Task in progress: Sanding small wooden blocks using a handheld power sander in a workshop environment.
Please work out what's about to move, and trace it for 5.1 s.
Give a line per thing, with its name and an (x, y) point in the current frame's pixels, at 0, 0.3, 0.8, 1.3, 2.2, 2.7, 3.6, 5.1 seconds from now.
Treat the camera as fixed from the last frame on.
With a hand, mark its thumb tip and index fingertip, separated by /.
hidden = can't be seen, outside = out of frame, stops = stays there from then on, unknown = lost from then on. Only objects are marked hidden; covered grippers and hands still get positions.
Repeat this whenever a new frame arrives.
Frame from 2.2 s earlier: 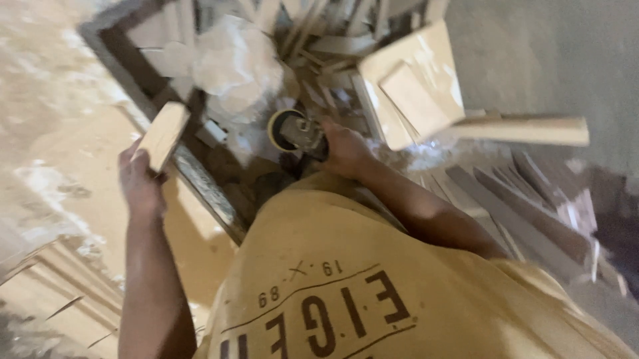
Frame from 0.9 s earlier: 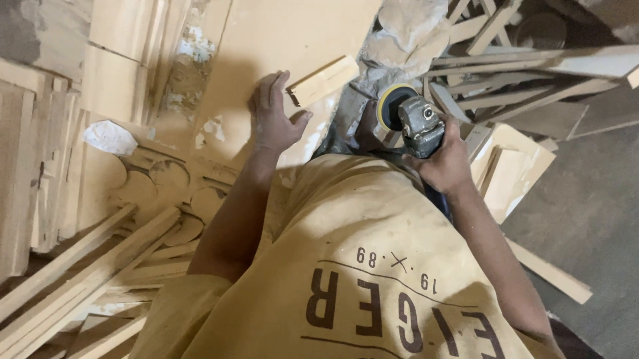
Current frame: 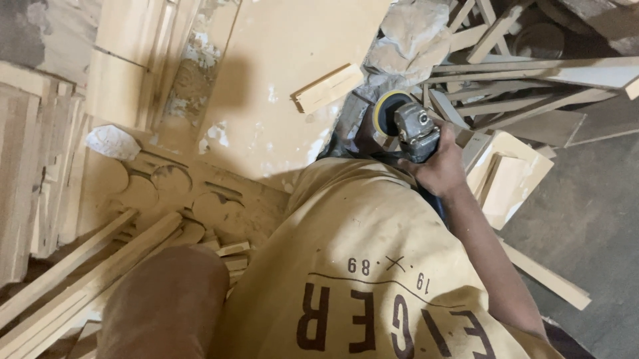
small pale wooden block: (327, 89) (327, 89) (327, 89) (319, 90) (310, 93) (311, 93) (318, 90) (321, 88)
handheld power sander with yellow disc: (412, 127) (405, 125) (404, 117) (365, 104) (346, 98) (344, 98) (356, 85) (366, 77)
left hand: (167, 112)/(194, 78) (189, 96)/(205, 90) (275, 90)/(276, 94) (310, 117)/(300, 91) (301, 114)/(299, 90) (300, 115)/(299, 92) (300, 115)/(300, 91) (306, 115)/(299, 92)
right hand: (399, 159)/(432, 121) (395, 159)/(425, 120) (393, 150)/(422, 111) (364, 144)/(383, 100) (352, 136)/(370, 96) (354, 137)/(366, 96) (361, 124)/(379, 84) (359, 112)/(387, 78)

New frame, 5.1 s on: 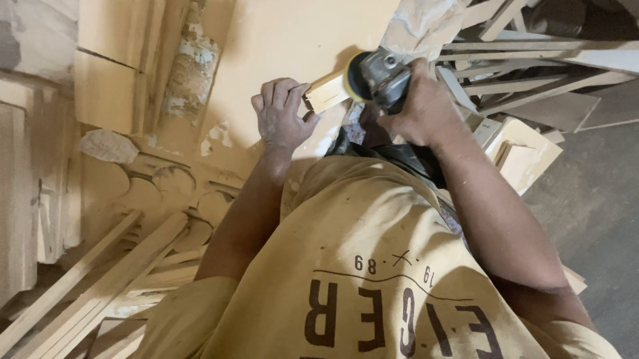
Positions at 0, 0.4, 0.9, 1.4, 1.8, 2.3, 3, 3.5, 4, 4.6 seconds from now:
handheld power sander with yellow disc: (382, 78) (384, 89) (385, 103) (389, 110) (385, 106) (387, 109) (398, 107) (413, 110) (399, 97) (419, 106)
right hand: (374, 116)/(405, 79) (378, 130)/(410, 88) (381, 142)/(410, 100) (381, 148)/(409, 108) (380, 142)/(406, 105) (382, 147)/(408, 109) (387, 139)/(416, 105) (400, 146)/(434, 111) (393, 134)/(420, 94) (404, 141)/(439, 105)

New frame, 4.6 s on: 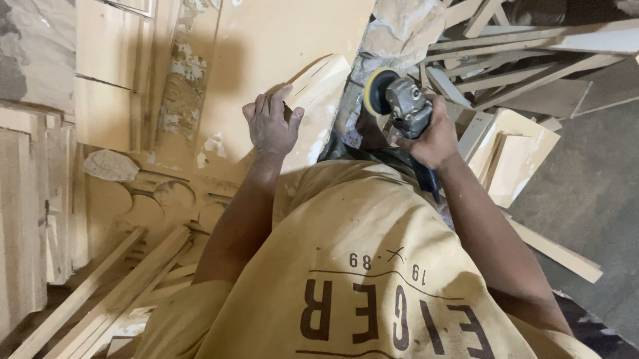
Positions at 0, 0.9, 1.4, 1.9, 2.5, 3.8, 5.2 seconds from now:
small pale wooden block: (318, 83) (313, 88) (307, 94) (307, 95) (311, 93) (322, 87) (312, 81)
handheld power sander with yellow disc: (403, 102) (347, 108) (340, 97) (344, 93) (350, 90) (380, 106) (358, 95)
left hand: (305, 108)/(289, 86) (300, 115)/(292, 93) (296, 118)/(293, 93) (296, 117)/(292, 94) (295, 117)/(292, 94) (295, 119)/(293, 92) (308, 108)/(286, 80)
right hand: (393, 137)/(423, 99) (350, 146)/(366, 102) (346, 137)/(365, 97) (348, 133)/(368, 92) (355, 128)/(376, 88) (376, 138)/(402, 103) (359, 133)/(377, 89)

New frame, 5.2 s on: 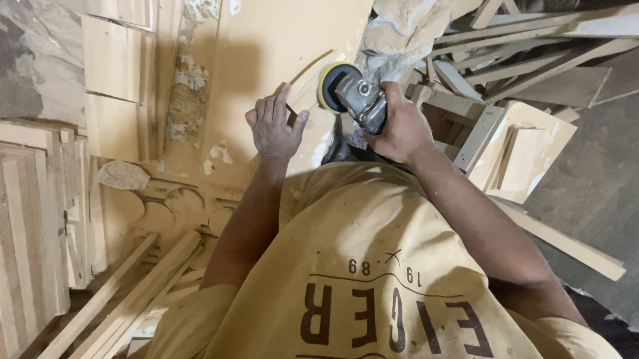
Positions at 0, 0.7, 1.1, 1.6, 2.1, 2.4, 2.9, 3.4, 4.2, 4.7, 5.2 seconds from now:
small pale wooden block: (313, 85) (315, 81) (316, 81) (305, 88) (336, 97) (306, 85) (306, 79) (309, 97) (311, 96) (307, 96) (322, 90)
handheld power sander with yellow disc: (358, 98) (370, 91) (385, 93) (397, 96) (476, 113) (477, 143) (447, 123) (346, 100) (348, 94) (340, 107) (396, 104)
left hand: (310, 112)/(287, 86) (310, 112)/(287, 86) (308, 110)/(285, 85) (302, 108)/(275, 84) (333, 123)/(304, 96) (295, 108)/(282, 86) (302, 109)/(279, 92) (300, 118)/(292, 95) stops
right hand: (361, 136)/(378, 91) (368, 129)/(390, 88) (379, 128)/(406, 92) (389, 130)/(412, 99) (448, 146)/(491, 120) (457, 162)/(477, 145) (425, 158)/(465, 124) (350, 140)/(368, 95) (357, 135)/(373, 95) (350, 145)/(364, 101) (388, 139)/(416, 106)

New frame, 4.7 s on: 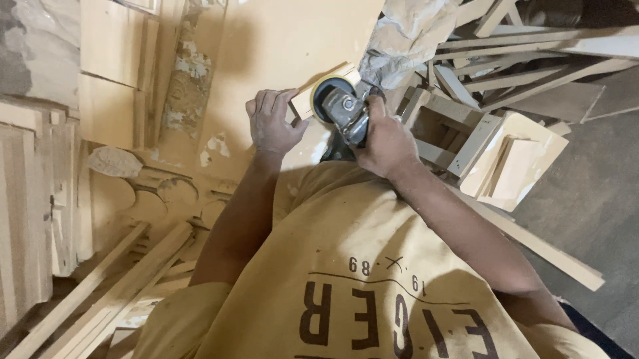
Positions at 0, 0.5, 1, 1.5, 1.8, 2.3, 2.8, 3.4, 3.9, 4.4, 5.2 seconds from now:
small pale wooden block: (310, 95) (326, 90) (323, 84) (324, 85) (322, 71) (318, 81) (321, 83) (319, 85) (321, 82) (317, 82) (327, 85)
handheld power sander with yellow disc: (343, 110) (400, 110) (385, 103) (386, 101) (416, 78) (381, 106) (387, 91) (372, 95) (376, 97) (362, 105) (409, 78)
left hand: (298, 118)/(297, 93) (299, 117)/(296, 92) (312, 113)/(292, 93) (313, 112)/(293, 93) (309, 103)/(281, 80) (312, 112)/(284, 92) (315, 110)/(290, 87) stops
right hand: (352, 148)/(368, 105) (390, 144)/(420, 114) (378, 139)/(405, 101) (379, 137)/(408, 100) (399, 111)/(452, 69) (377, 145)/(400, 101) (381, 128)/(409, 87) (366, 134)/(391, 88) (370, 134)/(396, 92) (363, 140)/(382, 98) (401, 122)/(432, 79)

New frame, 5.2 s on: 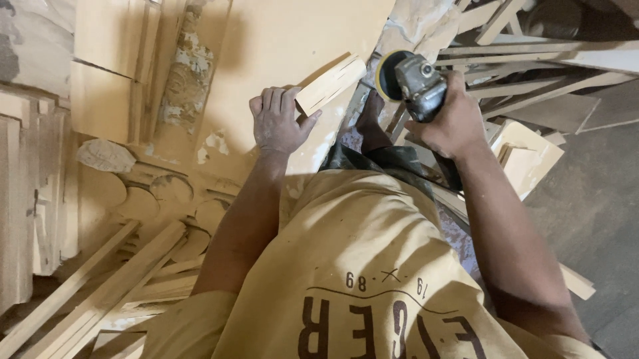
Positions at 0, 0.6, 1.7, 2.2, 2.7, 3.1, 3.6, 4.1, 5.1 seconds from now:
small pale wooden block: (330, 85) (316, 75) (311, 91) (305, 94) (302, 95) (318, 83) (320, 81) (322, 81) (315, 83)
handheld power sander with yellow disc: (415, 82) (401, 98) (352, 82) (342, 99) (339, 94) (361, 87) (386, 89) (386, 88) (361, 101)
left hand: (322, 112)/(297, 88) (308, 112)/(290, 87) (295, 116)/(291, 90) (294, 117)/(291, 90) (294, 116)/(290, 90) (295, 117)/(291, 91) (303, 116)/(293, 85) (307, 114)/(294, 87) (313, 113)/(288, 92)
right hand: (405, 126)/(438, 84) (390, 139)/(423, 97) (356, 123)/(379, 80) (348, 141)/(366, 96) (350, 133)/(363, 87) (368, 132)/(384, 83) (381, 134)/(409, 89) (380, 128)/(410, 85) (368, 140)/(384, 93)

